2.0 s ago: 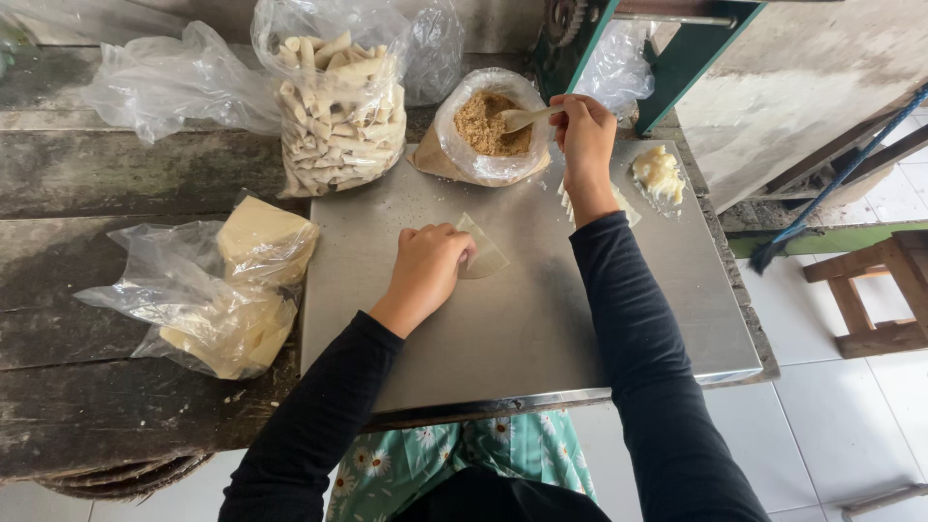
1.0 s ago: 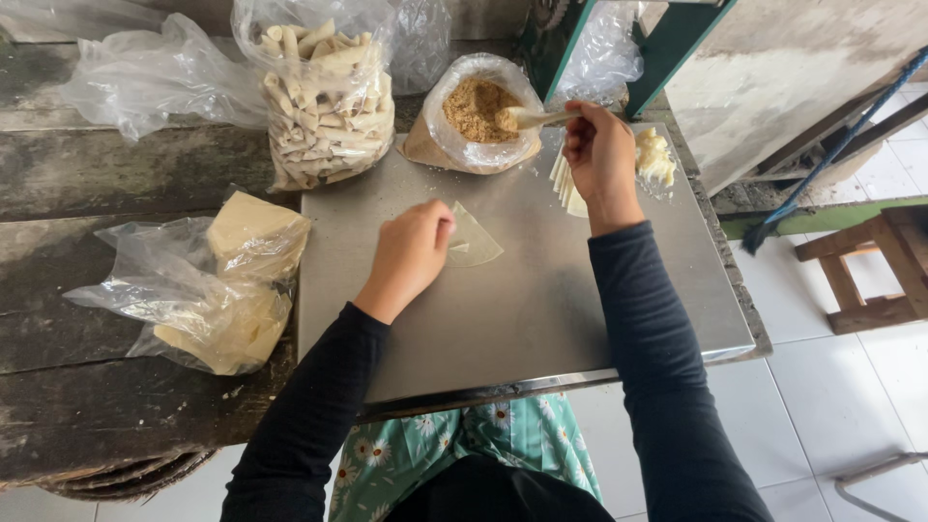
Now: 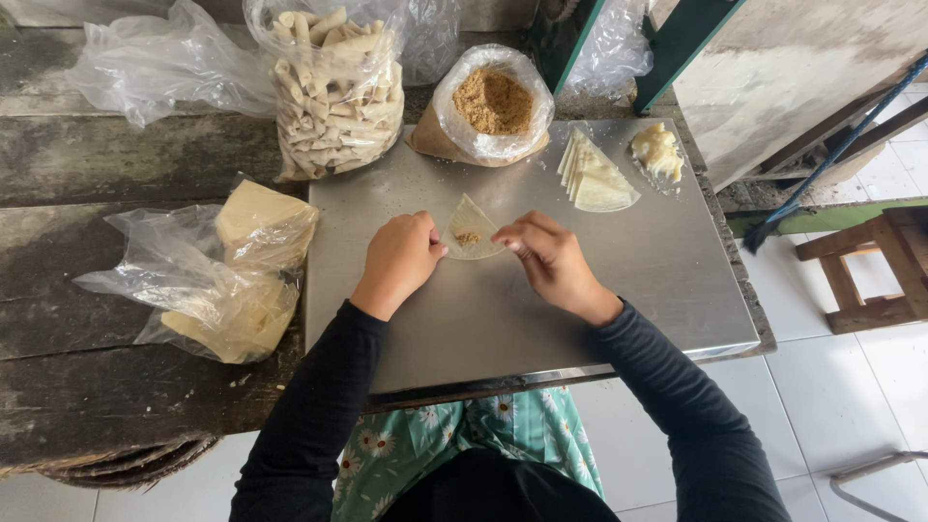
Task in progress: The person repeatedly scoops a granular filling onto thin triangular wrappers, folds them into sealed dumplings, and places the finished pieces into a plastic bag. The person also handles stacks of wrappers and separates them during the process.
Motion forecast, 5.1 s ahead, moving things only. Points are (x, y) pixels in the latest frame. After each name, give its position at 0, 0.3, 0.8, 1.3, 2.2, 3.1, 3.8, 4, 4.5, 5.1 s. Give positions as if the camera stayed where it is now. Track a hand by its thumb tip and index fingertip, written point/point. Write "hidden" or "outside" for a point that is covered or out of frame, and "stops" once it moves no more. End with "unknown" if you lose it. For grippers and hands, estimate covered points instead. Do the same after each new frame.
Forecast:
small white plastic spoon: (480, 235) (478, 245) (529, 182) (493, 107) stops
left hand: (444, 248)/(429, 242) (444, 246)/(429, 241) (445, 234)/(435, 233) (460, 230)/(451, 224) (468, 245)/(458, 242) (468, 244)/(459, 241) (467, 250)/(458, 243) (467, 249)/(458, 243) (466, 253)/(462, 247) (460, 232)/(451, 225)
right hand: (511, 244)/(499, 240) (523, 265)/(501, 256) (555, 203)/(547, 202) (506, 206)/(514, 196) (482, 245)/(479, 228) (484, 229)/(479, 220) (496, 236)/(490, 229) (482, 239)/(473, 228) (476, 253)/(467, 240) (469, 233)/(476, 224)

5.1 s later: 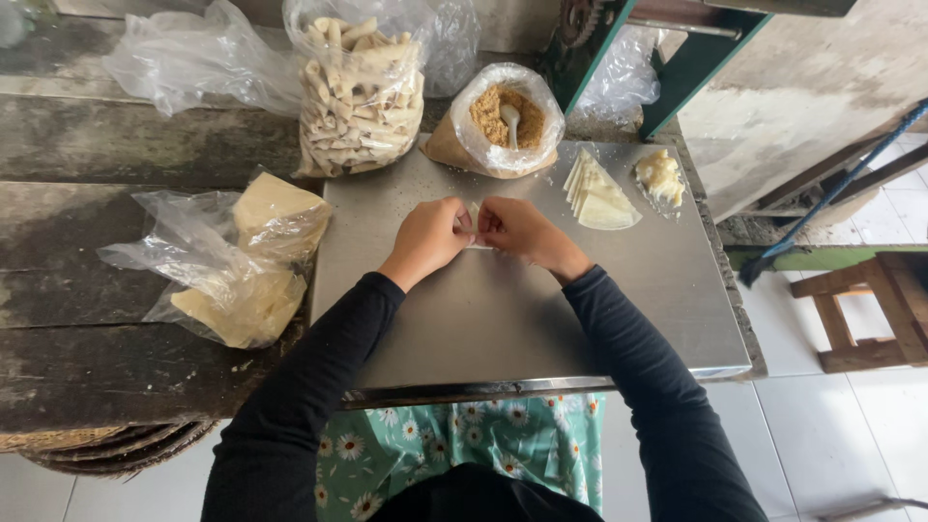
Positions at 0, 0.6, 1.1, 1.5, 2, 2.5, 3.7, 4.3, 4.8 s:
left hand: (472, 236)/(463, 228) (471, 235)/(458, 234) (472, 226)/(464, 228) (471, 215)/(463, 217) (467, 228)/(456, 228) (464, 203)/(464, 200) (585, 218)/(586, 211) (583, 206)/(586, 205) (580, 208)/(584, 210)
right hand: (480, 237)/(488, 229) (480, 231)/(486, 227) (483, 230)/(484, 222) (480, 227)/(486, 216) (485, 231)/(489, 226) (499, 221)/(474, 200) (603, 227)/(608, 211) (594, 225)/(599, 207) (593, 218)/(598, 202)

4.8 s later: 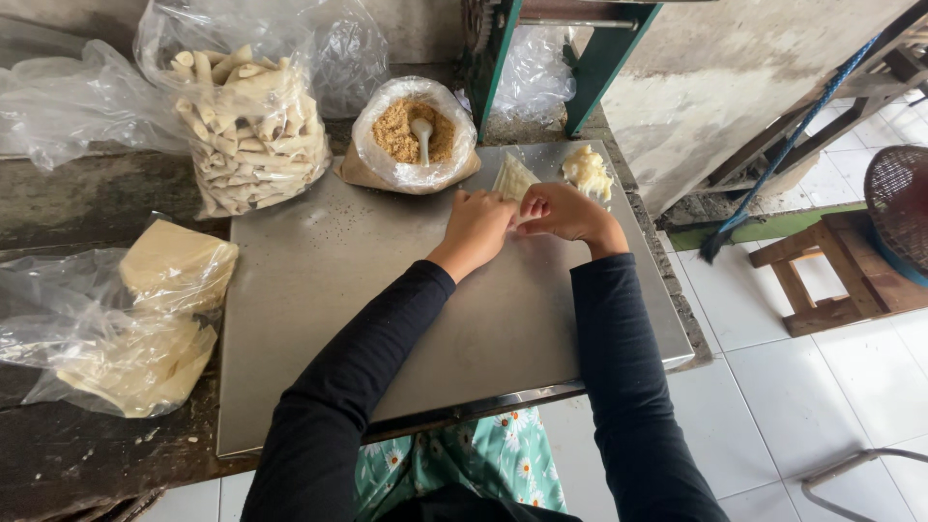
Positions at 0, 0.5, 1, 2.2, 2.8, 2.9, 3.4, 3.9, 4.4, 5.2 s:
small white plastic spoon: (422, 135) (422, 135) (422, 135) (418, 131) (431, 128) (439, 127) (452, 134) (460, 244) (445, 263) (451, 119)
thin triangular wrapper: hidden (557, 169) (519, 195) (432, 250) stops
left hand: (505, 224)/(510, 225) (505, 220)/(515, 212) (455, 241)/(459, 235) (428, 266)/(408, 260) (415, 256)/(409, 255) (410, 255)/(405, 250) (401, 253)/(401, 245) (405, 258)/(403, 248) (408, 260)/(404, 249) (412, 248)/(412, 245)
right hand: (521, 232)/(525, 216) (573, 159)/(571, 153) (515, 171)/(515, 165) (411, 170)/(405, 147) (432, 114)/(431, 110) (447, 109)/(442, 111) (500, 127)/(484, 129) (492, 235)/(480, 235) (471, 287)/(455, 277) (461, 157)/(450, 143)

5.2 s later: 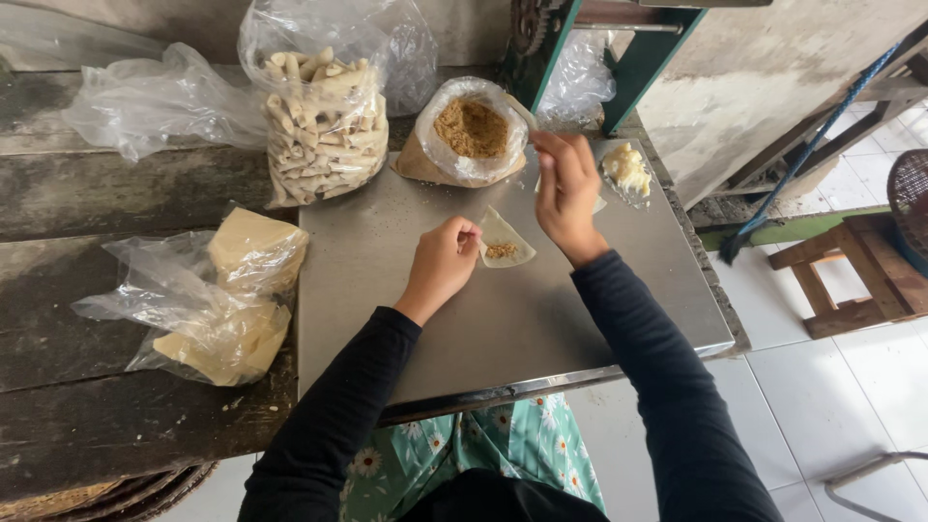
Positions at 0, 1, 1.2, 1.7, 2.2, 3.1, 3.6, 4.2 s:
small white plastic spoon: (522, 115) (475, 133) stops
left hand: (478, 236)/(477, 234) (497, 246)/(492, 249) (496, 254)/(494, 253) (496, 259)/(496, 252) (496, 266)/(492, 258) (497, 264)/(495, 253) (495, 249)/(494, 250) (494, 243)/(488, 248)
right hand: (541, 148)/(531, 136) (528, 244)/(537, 241) (529, 249)/(543, 246) (529, 245)/(539, 243) (512, 244)/(510, 232) (508, 248)/(504, 241) (505, 264)/(503, 250) (501, 246)/(500, 242)

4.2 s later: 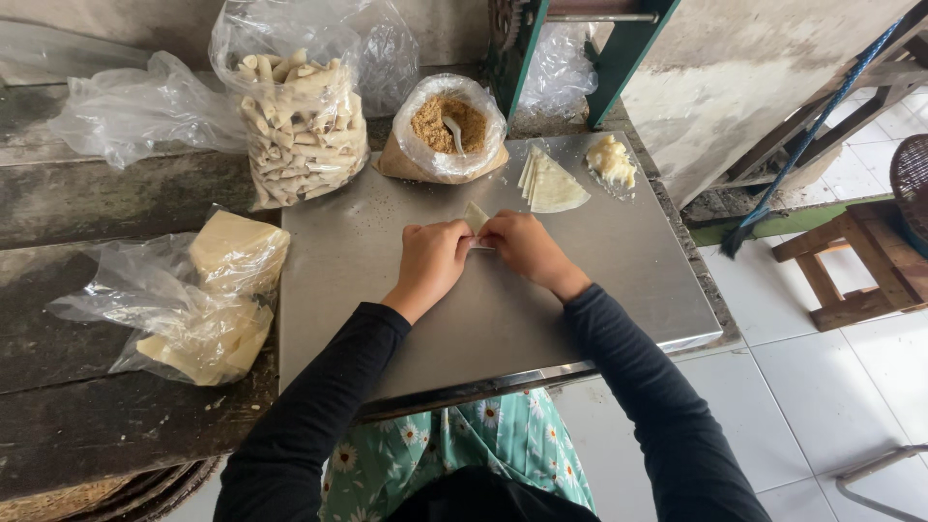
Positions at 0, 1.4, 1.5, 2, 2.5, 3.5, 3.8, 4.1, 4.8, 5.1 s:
thin triangular wrapper: (476, 225) (478, 232) (477, 232) (479, 234) (481, 233) (473, 220) (483, 215) (486, 207) (274, 62) (274, 62)
left hand: (474, 239)/(468, 244) (476, 246)/(466, 245) (475, 238)/(465, 237) (474, 237)/(468, 232) (475, 233)/(468, 230) (463, 231)/(469, 217) (472, 227)/(472, 216) (484, 216)/(473, 211) (467, 172)/(473, 170) (536, 213)/(535, 210)
right hand: (482, 242)/(481, 238) (483, 247)/(488, 238) (483, 240)/(486, 233) (487, 234)/(487, 225) (485, 233)/(487, 225) (501, 228)/(474, 205) (521, 222)/(488, 181) (535, 209)/(509, 174) (551, 192)/(547, 176) (545, 213)/(548, 197)

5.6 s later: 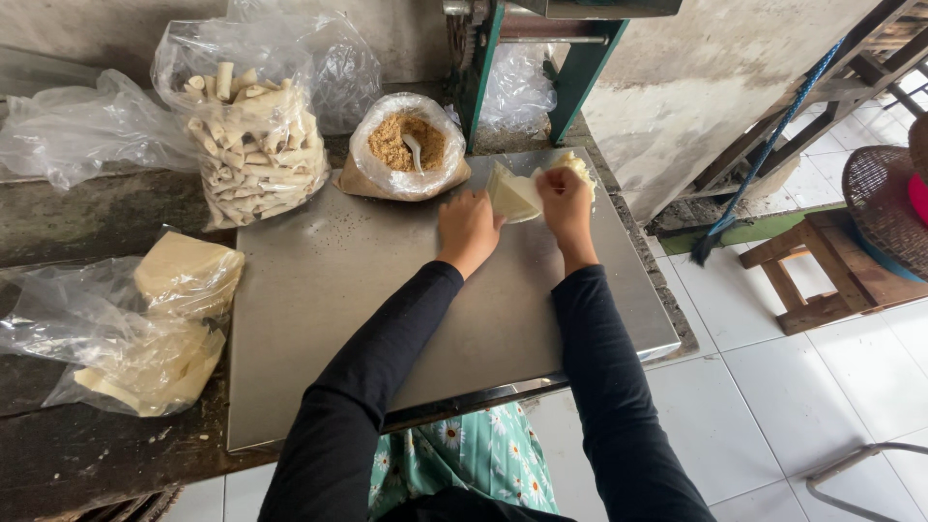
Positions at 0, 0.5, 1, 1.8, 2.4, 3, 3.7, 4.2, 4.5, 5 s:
small white plastic spoon: (413, 148) (413, 148) (413, 148) (413, 148) (413, 148) (405, 134) (432, 134) (436, 232) (425, 259) (425, 273)
thin triangular wrapper: (519, 194) (530, 194) (523, 197) (466, 216) (412, 268) stops
thin triangular wrapper: (531, 190) (551, 183) (559, 178) (555, 188) (445, 266) (404, 258) stops
left hand: (499, 219)/(484, 204) (519, 195)/(504, 213) (511, 190)/(512, 198) (461, 222)/(461, 223) (390, 269)/(387, 246) (394, 273)/(385, 250) (389, 274)/(381, 248) (380, 273)/(378, 246) stops
right hand: (541, 176)/(543, 175) (565, 169)/(564, 170) (581, 165)/(578, 167) (554, 171)/(553, 168) (453, 242)/(463, 225) (404, 136)/(401, 126) (464, 119)/(452, 120) (472, 211)/(460, 213) (449, 251)/(440, 250) (455, 303)/(436, 292)

